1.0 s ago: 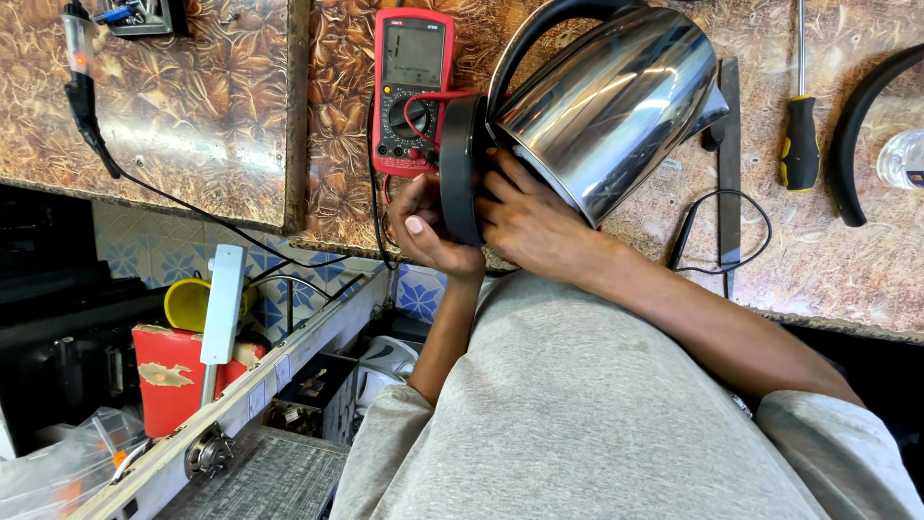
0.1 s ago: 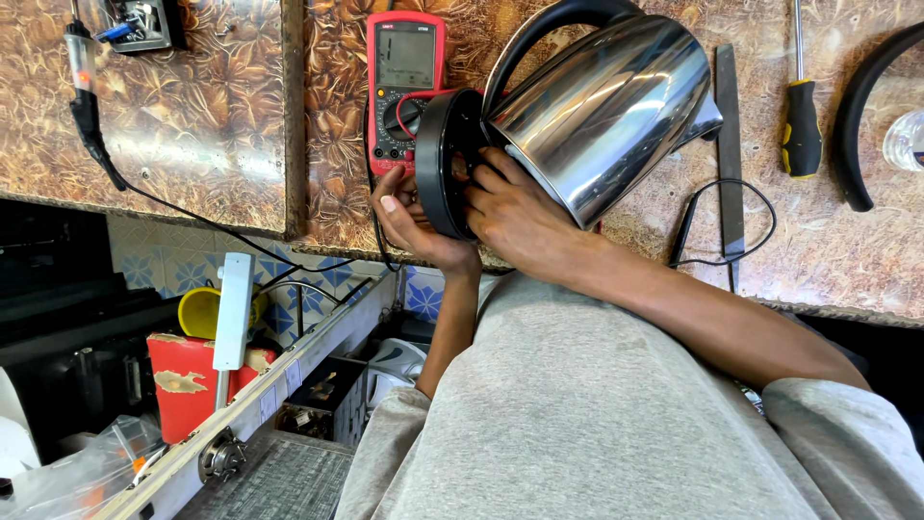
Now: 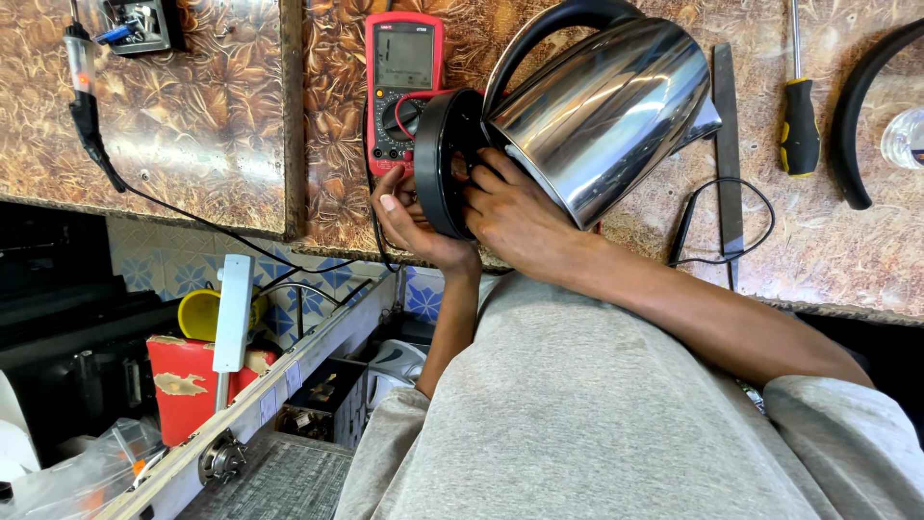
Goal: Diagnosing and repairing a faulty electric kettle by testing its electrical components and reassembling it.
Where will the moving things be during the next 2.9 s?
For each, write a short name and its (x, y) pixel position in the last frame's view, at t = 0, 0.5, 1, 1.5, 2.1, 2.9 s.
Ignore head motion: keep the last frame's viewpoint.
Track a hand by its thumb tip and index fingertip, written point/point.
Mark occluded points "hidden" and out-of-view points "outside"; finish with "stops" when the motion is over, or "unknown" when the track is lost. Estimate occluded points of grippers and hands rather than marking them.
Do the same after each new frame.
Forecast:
right hand: (470, 204)/(462, 204) (468, 206)/(463, 203) (472, 214)/(465, 206) (480, 214)/(476, 203) (487, 218)/(469, 204) (476, 214)/(472, 212)

